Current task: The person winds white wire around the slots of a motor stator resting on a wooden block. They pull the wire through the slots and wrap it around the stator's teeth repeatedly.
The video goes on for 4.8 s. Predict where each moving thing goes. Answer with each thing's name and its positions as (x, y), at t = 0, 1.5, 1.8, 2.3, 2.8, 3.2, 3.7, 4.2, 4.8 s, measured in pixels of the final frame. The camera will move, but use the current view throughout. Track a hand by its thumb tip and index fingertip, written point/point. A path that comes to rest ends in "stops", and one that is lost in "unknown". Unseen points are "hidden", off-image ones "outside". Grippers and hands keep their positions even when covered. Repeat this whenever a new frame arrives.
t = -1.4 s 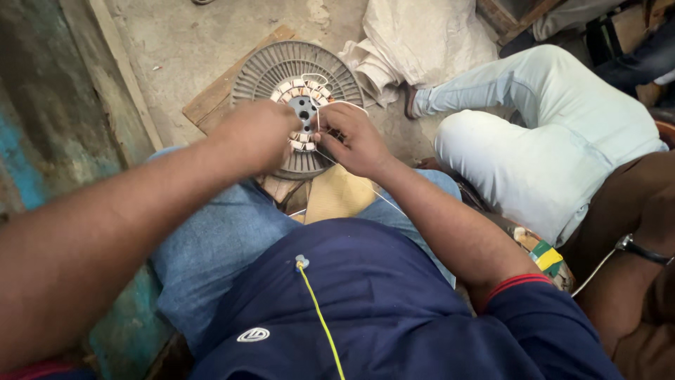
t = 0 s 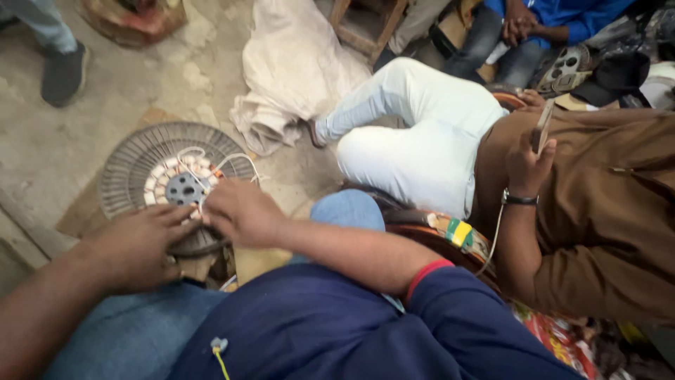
white wire: (202, 183) (197, 184) (204, 181) (193, 192) (204, 197) (209, 188) (209, 200) (196, 191) (194, 188)
right hand: (210, 224)/(211, 216) (203, 212)/(200, 201) (205, 208)/(207, 203) (202, 209)/(204, 200) (213, 212)/(213, 205) (216, 215)/(214, 206) (210, 215)/(210, 207) (199, 212)/(202, 204) (199, 208)/(197, 198)

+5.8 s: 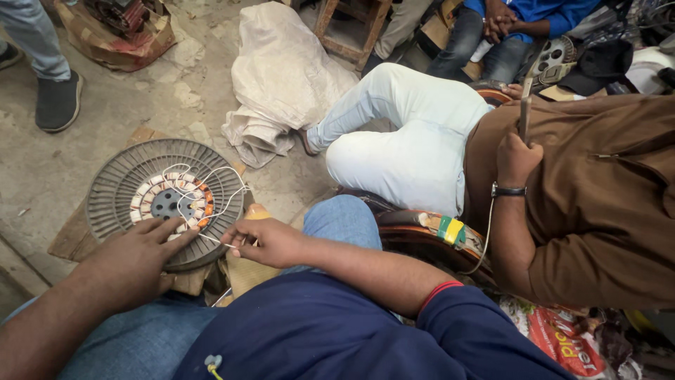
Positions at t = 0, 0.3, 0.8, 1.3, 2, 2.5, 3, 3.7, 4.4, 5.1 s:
white wire: (219, 242) (231, 243) (297, 195) (281, 209) (242, 257) (304, 229) (272, 213) (256, 211) (256, 260) (238, 236)
right hand: (233, 253)/(222, 240) (251, 253)/(236, 243) (374, 168)/(376, 160) (377, 116)/(365, 93) (273, 260)/(266, 264) (477, 163)/(511, 133) (251, 239)/(252, 215) (242, 221)/(255, 193) (274, 268)/(267, 267) (237, 248)/(235, 210)

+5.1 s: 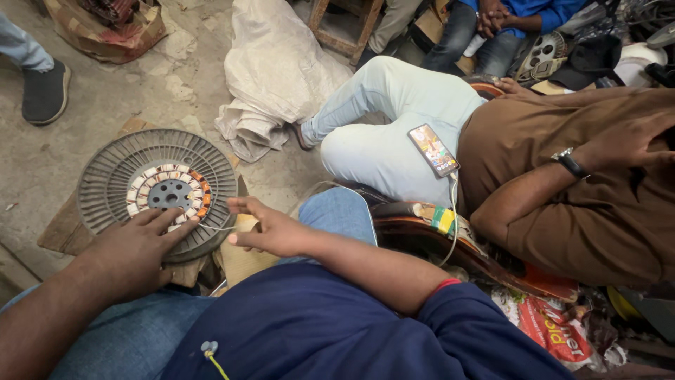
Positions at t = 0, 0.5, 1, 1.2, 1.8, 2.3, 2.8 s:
white wire: (232, 227) (234, 239) (230, 229) (224, 230) (221, 249) (229, 244) (218, 250)
left hand: (164, 278)/(193, 219) (174, 274)/(199, 216) (177, 271)/(194, 199) (171, 277)/(198, 212) (170, 280)/(200, 222) (170, 278)/(196, 218) (169, 277)/(192, 221)
right hand: (232, 239)/(228, 201) (240, 250)/(229, 236) (241, 237)/(239, 214) (238, 244)/(232, 226) (234, 257)/(227, 255) (236, 256)/(238, 250) (228, 263)/(225, 257)

